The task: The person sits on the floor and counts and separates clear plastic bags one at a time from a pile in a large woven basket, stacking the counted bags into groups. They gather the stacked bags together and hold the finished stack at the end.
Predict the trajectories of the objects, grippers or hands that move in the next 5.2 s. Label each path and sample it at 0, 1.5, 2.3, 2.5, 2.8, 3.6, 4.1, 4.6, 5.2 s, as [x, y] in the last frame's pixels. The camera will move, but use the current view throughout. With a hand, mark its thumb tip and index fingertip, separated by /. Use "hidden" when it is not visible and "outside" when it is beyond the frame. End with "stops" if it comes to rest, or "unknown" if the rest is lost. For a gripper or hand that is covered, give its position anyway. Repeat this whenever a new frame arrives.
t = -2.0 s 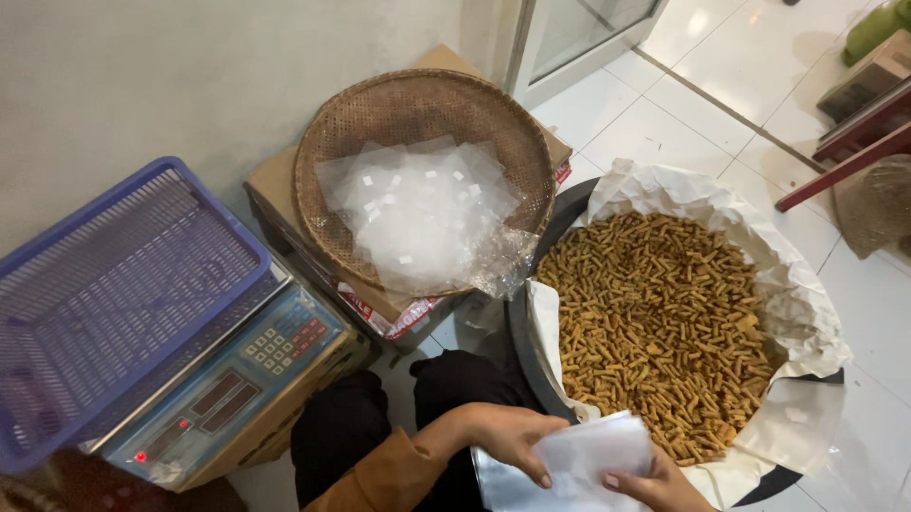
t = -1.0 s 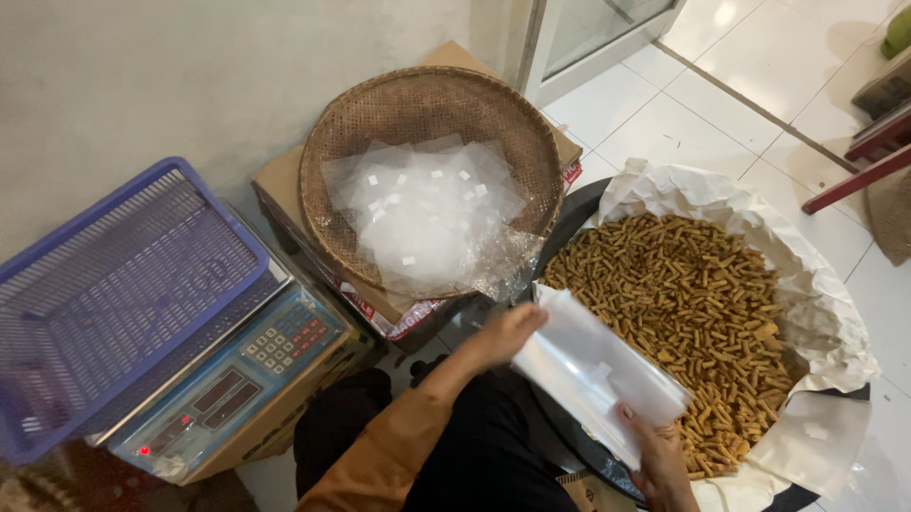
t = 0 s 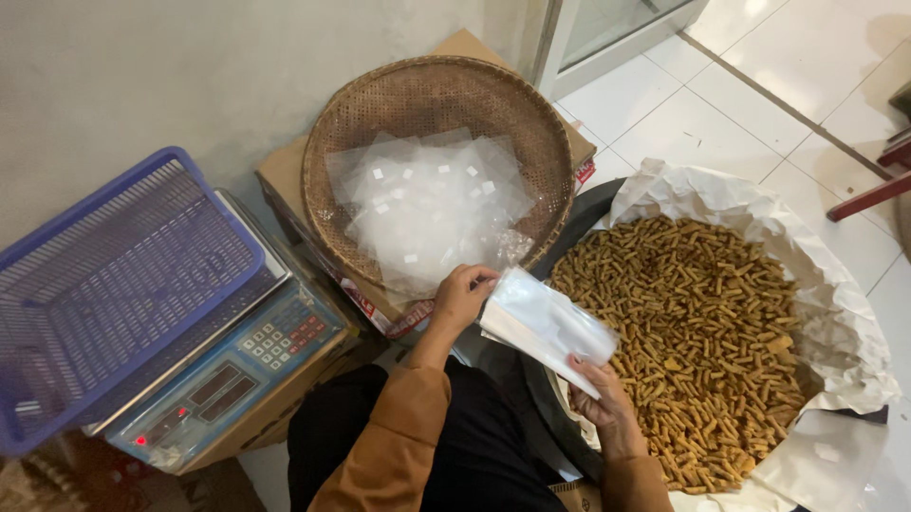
neat white pack of plastic bags: [548, 327] [576, 273] [516, 305] [511, 308] [545, 332] [533, 390] [496, 358] [538, 286] [519, 138]
crinkled clear plastic wrapper: [501, 259] [563, 250] [535, 320] [545, 333] [549, 346] [544, 411] [504, 377] [567, 281] [525, 155]
left hand: [494, 282]/[495, 274] [560, 379]/[564, 375] [513, 324]/[511, 305] [509, 322]/[508, 306] [546, 351]/[550, 334] [452, 323]/[445, 316] [371, 295]/[368, 282] [390, 257]/[387, 249] [390, 245]/[374, 236]
right hand: [576, 355]/[572, 347] [581, 311]/[575, 303] [543, 365]/[545, 341] [654, 368]/[643, 373] [609, 383]/[611, 351] [578, 402]/[568, 395] [493, 358]/[487, 354] [615, 234]/[611, 213] [584, 153]/[615, 141]

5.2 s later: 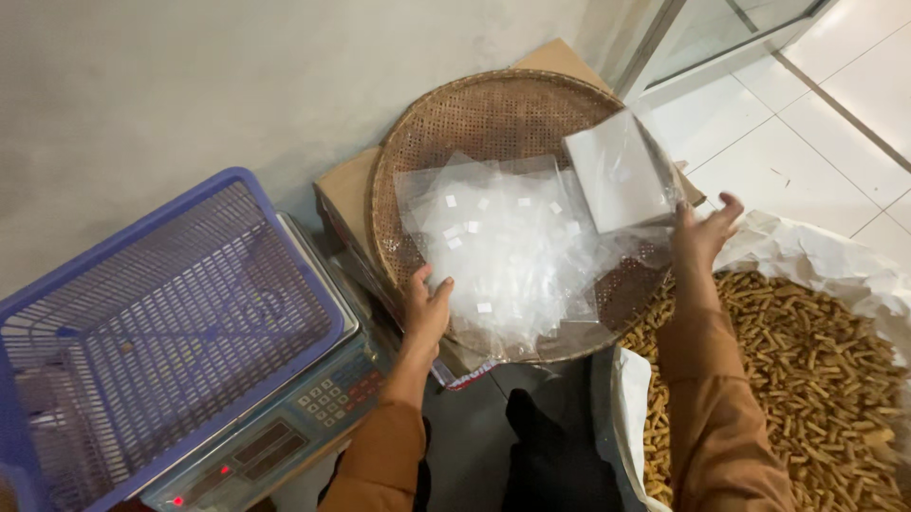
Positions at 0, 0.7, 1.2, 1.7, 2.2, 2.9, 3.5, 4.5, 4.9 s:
bunch of clear bags with small white labels: [495, 249] [495, 249] [466, 243] [465, 249] [422, 250] [425, 235] [409, 239] [462, 241] [407, 231]
left hand: [450, 279]/[432, 264] [445, 262]/[435, 253] [446, 264]/[430, 255] [455, 259]/[439, 252] [420, 264]/[421, 256] [424, 245]/[428, 237] [415, 255]/[407, 249] [453, 257]/[442, 246] [401, 246]/[396, 232]
right hand: [685, 202]/[724, 192] [480, 246]/[510, 192] [467, 265]/[485, 230] [466, 240]/[475, 224] [470, 236]/[507, 192] [501, 213]/[492, 206] [482, 236]/[519, 203] [496, 195]/[495, 191] [497, 240]/[535, 206]

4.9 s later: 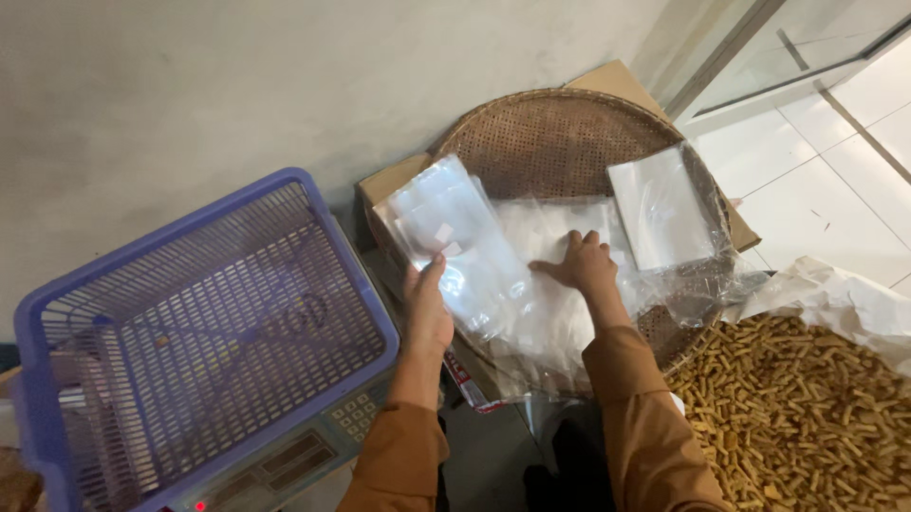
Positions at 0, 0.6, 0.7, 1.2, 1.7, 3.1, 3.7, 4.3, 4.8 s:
bunch of clear bags with small white labels: [455, 247] [478, 260] [492, 261] [484, 262] [450, 257] [477, 252] [449, 252] [481, 254] [462, 254]
left hand: [439, 259]/[435, 243] [455, 265]/[453, 251] [469, 266]/[470, 257] [461, 262]/[465, 250] [424, 259]/[421, 246] [452, 258]/[430, 238] [424, 260]/[417, 245] [457, 262]/[438, 242] [436, 260]/[429, 244]
right hand: [531, 259]/[573, 228] [560, 229]/[560, 227] [564, 229]/[562, 225] [563, 204]/[578, 185] [541, 259]/[565, 237] [543, 217]/[529, 209] [538, 240]/[548, 228] [538, 223]/[519, 220] [551, 267]/[577, 231]

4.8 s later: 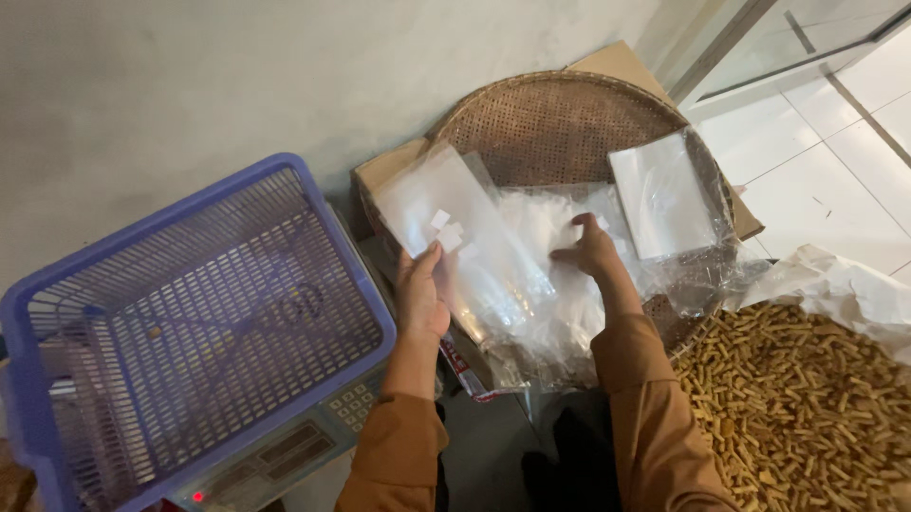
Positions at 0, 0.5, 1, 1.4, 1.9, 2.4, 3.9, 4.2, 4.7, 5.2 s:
bunch of clear bags with small white labels: [461, 242] [471, 239] [456, 238] [458, 236] [467, 245] [479, 251] [465, 241] [490, 251] [481, 252] [477, 261]
left hand: [434, 248]/[428, 232] [446, 246]/[443, 233] [438, 246]/[418, 222] [429, 244]/[420, 230] [442, 247]/[436, 232] [453, 251]/[449, 234] [449, 241]/[441, 224] [473, 253]/[465, 238] [450, 245]/[446, 225] [447, 246]/[456, 240]
right hand: [550, 255]/[577, 218] [585, 207]/[579, 202] [553, 220]/[565, 216] [555, 250]/[593, 220] [553, 268]/[574, 216] [583, 219]/[587, 214] [569, 256]/[585, 248] [576, 226]/[570, 225] [558, 243]/[603, 222] [556, 255]/[574, 239]

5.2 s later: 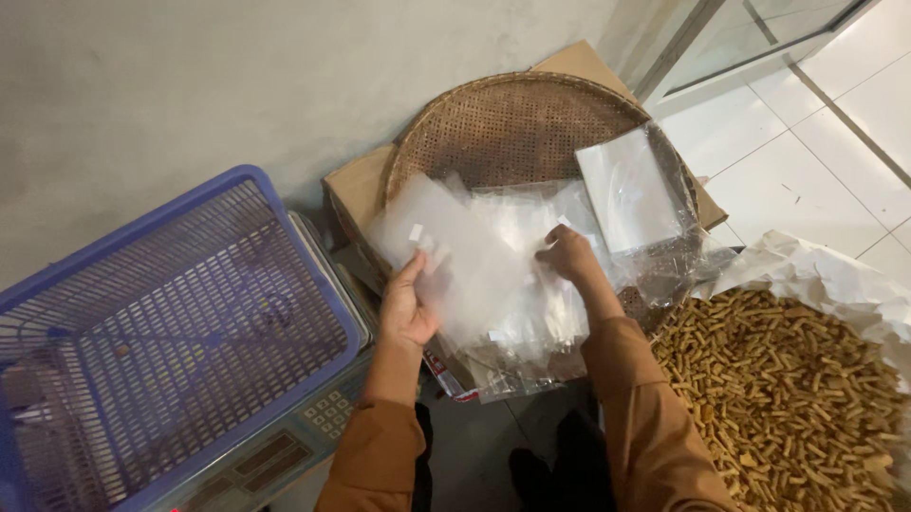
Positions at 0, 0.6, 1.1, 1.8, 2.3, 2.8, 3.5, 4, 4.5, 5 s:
bunch of clear bags with small white labels: [453, 263] [487, 276] [461, 255] [459, 256] [485, 265] [478, 262] [441, 244] [457, 260] [464, 260] [434, 247]
left hand: [422, 249]/[431, 243] [472, 270]/[449, 241] [429, 254]/[425, 235] [441, 255]/[443, 240] [457, 260]/[449, 237] [461, 259]/[453, 234] [427, 252]/[421, 232] [434, 254]/[425, 237] [445, 258]/[414, 232] [419, 249]/[410, 235]
right hand: [533, 253]/[549, 236] [523, 216]/[512, 213] [526, 259]/[562, 234] [540, 255]/[577, 229] [560, 219]/[557, 221] [533, 224]/[527, 230] [525, 260]/[522, 223] [525, 247]/[528, 240] [498, 242]/[490, 220] [529, 267]/[540, 236]

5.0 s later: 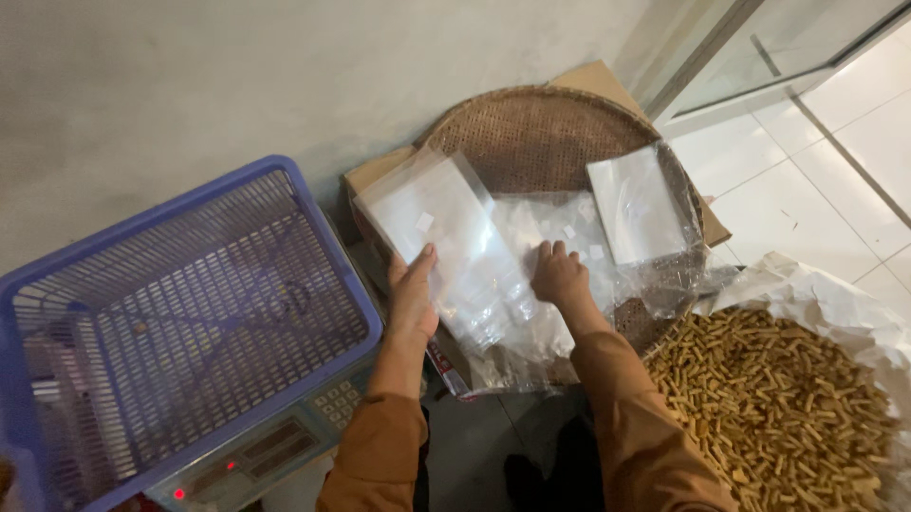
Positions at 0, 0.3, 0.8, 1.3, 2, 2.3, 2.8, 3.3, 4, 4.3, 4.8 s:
bunch of clear bags with small white labels: [446, 247] [453, 256] [479, 259] [443, 233] [452, 250] [453, 253] [459, 257] [470, 265] [501, 265] [446, 233] [453, 216]
left hand: [431, 249]/[422, 235] [440, 252]/[429, 233] [461, 256]/[439, 227] [437, 244]/[420, 225] [434, 250]/[423, 238] [436, 250]/[424, 234] [442, 254]/[433, 236] [457, 259]/[448, 239] [468, 256]/[454, 236] [435, 234]/[429, 224] [472, 253]/[453, 227]
right hand: [534, 275]/[546, 245] [534, 265]/[552, 242] [533, 260]/[522, 242] [535, 293]/[537, 255] [537, 301]/[532, 287] [539, 240]/[539, 264] [523, 268]/[561, 225] [547, 262]/[564, 238] [542, 263]/[537, 227] [593, 212]/[546, 197] [603, 223]/[545, 206]

